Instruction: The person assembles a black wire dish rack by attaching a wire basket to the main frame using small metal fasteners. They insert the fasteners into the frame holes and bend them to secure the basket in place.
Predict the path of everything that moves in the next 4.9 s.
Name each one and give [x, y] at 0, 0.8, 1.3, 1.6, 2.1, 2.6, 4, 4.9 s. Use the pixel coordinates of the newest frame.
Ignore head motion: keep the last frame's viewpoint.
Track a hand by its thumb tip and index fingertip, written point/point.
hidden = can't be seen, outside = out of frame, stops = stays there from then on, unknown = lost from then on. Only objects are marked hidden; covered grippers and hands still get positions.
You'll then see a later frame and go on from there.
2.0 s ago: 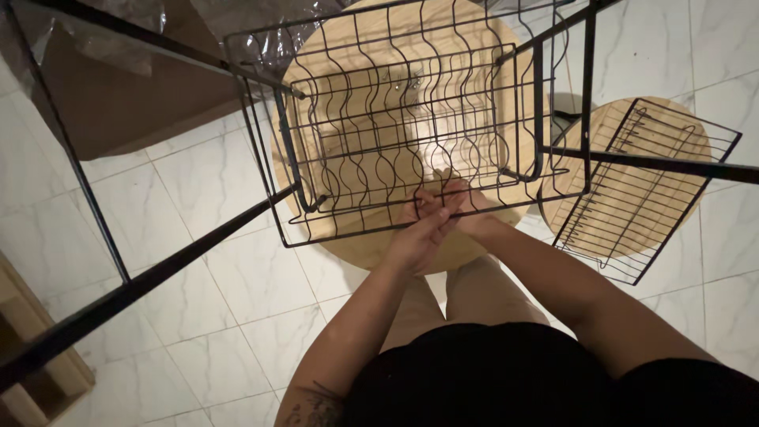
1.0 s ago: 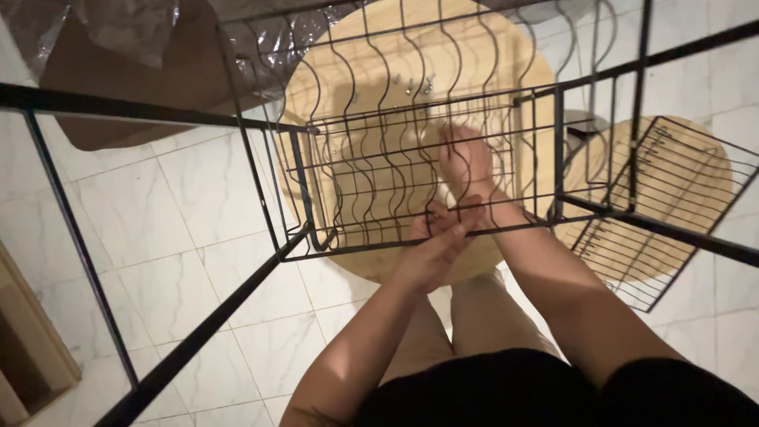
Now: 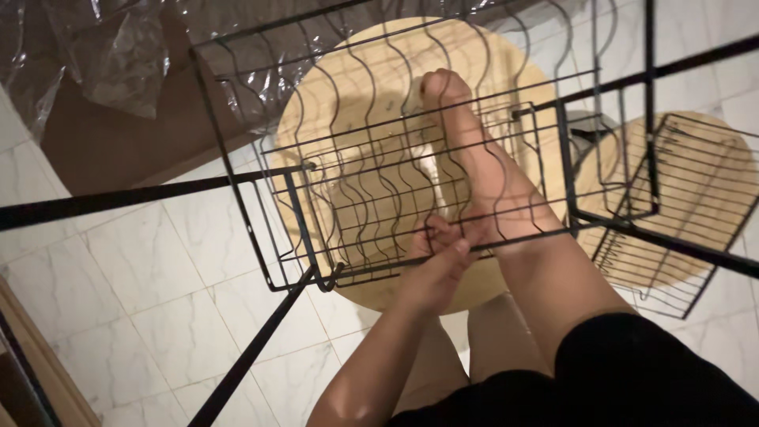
black wire basket with wavy dividers: [427, 136] [440, 175] [446, 177] [454, 183] [455, 200] [449, 204] [453, 212] [459, 198]
small silver screw: hidden [615, 251] [710, 211] [692, 210] [682, 224] [686, 248] hidden [717, 313]
left hand: [463, 248]/[446, 231] [472, 269]/[461, 261] [495, 265]/[484, 256] [487, 273]/[476, 269] [489, 300]/[476, 290] [490, 296]/[477, 284] [473, 297]/[461, 291] [499, 288]/[485, 278]
right hand: [422, 82]/[424, 83] [626, 245]/[621, 245] [725, 208]/[731, 208] [705, 205]/[710, 203] [695, 224]/[690, 218] [696, 252]/[697, 240] [562, 248]/[568, 227] [708, 312]/[724, 309]

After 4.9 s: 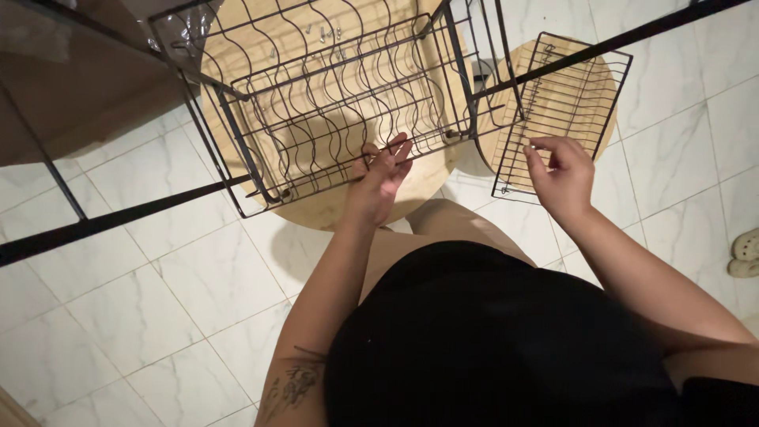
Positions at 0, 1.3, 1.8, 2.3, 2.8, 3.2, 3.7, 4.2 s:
black wire basket with wavy dividers: [344, 81] [354, 101] [357, 98] [358, 98] [360, 101] [361, 102] [362, 100] [355, 101]
small silver screw: [531, 147] [547, 129] [546, 125] [536, 128] [534, 126] [535, 126] [536, 122] hidden
left hand: [388, 158]/[376, 152] [401, 167]/[387, 161] [402, 170]/[387, 162] [404, 171]/[389, 163] stops
right hand: [527, 149]/[535, 143] [546, 131]/[556, 128] [550, 130]/[553, 121] [546, 131]/[542, 125] [542, 128]/[539, 125] [541, 128]/[539, 126] [537, 128]/[540, 125] [500, 104]/[498, 99]

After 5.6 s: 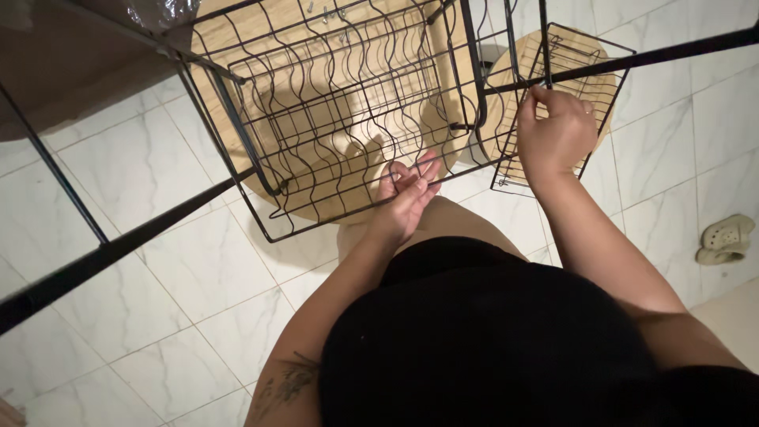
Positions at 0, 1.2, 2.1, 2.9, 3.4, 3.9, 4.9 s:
black wire basket with wavy dividers: [370, 101] [371, 113] [374, 110] [370, 111] [360, 104] [358, 98] [356, 92]
small silver screw: [547, 84] [542, 89] [543, 90] [547, 95] [537, 103] stops
left hand: [423, 183]/[409, 176] [424, 189]/[411, 180] [425, 190]/[413, 179] [425, 193]/[412, 185] [406, 199]/[394, 187] [393, 194]/[383, 185] [394, 187]/[384, 170]
right hand: [535, 95]/[536, 95] [534, 100]/[536, 97] [533, 102]/[539, 104] [545, 98]/[551, 97] [532, 106]/[543, 108] [531, 104]/[540, 92] [533, 101]/[539, 92]

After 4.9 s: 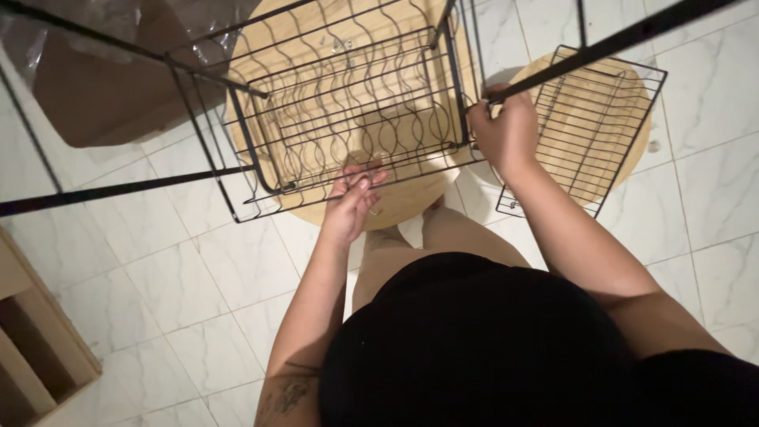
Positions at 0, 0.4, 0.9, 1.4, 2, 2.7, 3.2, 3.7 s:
black wire basket with wavy dividers: [330, 101] [348, 99] [358, 90] [360, 95] [358, 100] [366, 98] [394, 102] [414, 103]
left hand: [365, 183]/[359, 168] [373, 181]/[371, 168] [377, 184]/[376, 159] [383, 201]/[361, 155] [379, 197]/[377, 186] [362, 162]/[362, 158] [372, 85]/[370, 80] [366, 112]/[358, 105]
right hand: [481, 102]/[488, 94] [488, 101]/[495, 100] [493, 99]/[497, 102] [497, 101]/[500, 103] [502, 106]/[500, 109] [491, 97]/[494, 102] [524, 94]/[527, 100] [572, 105]/[582, 103]

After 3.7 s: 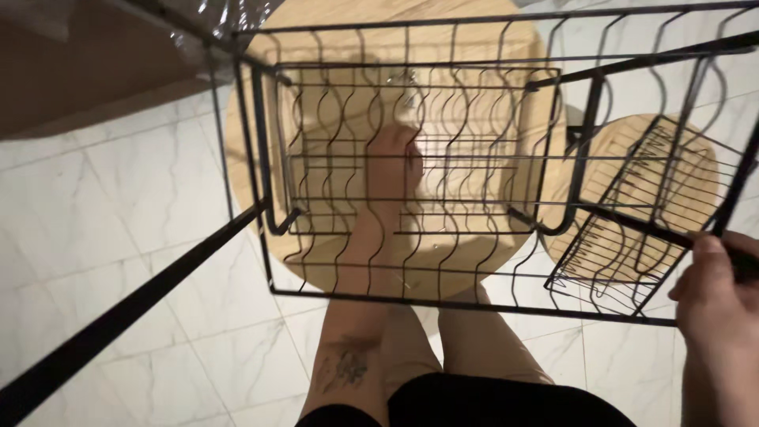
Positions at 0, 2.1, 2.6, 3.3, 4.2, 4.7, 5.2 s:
black wire basket with wavy dividers: [474, 168] [436, 183] [429, 141] [415, 149] [410, 139] [411, 143] [421, 151]
left hand: [403, 159]/[394, 148] [246, 104]/[243, 89] [370, 279]/[372, 272] [340, 236]/[341, 240] [336, 215]/[342, 225] [336, 216]/[340, 226] [340, 214]/[344, 221]
right hand: [713, 246]/[717, 239] [622, 225]/[624, 230] [608, 177]/[609, 177] [598, 173]/[600, 171] [595, 169]/[600, 170] [609, 205]/[636, 201] [421, 217]/[436, 170]

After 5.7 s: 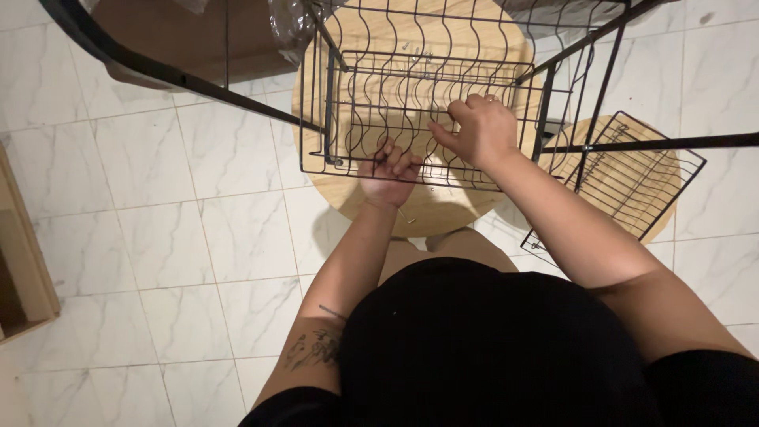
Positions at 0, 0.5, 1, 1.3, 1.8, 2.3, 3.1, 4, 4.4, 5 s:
small silver screw: hidden hidden [327, 153] [320, 130] [312, 129] [309, 131] stops
left hand: [380, 143]/[385, 151] [368, 166]/[374, 159] [326, 164]/[325, 154] [323, 136]/[324, 129] [318, 133]/[320, 129] [313, 136]/[316, 131] [312, 137]/[313, 132] stops
right hand: [434, 127]/[459, 124] [435, 124]/[457, 122] [431, 124]/[454, 118] [429, 125]/[452, 122] [428, 131]/[451, 129] [427, 132]/[451, 133] stops

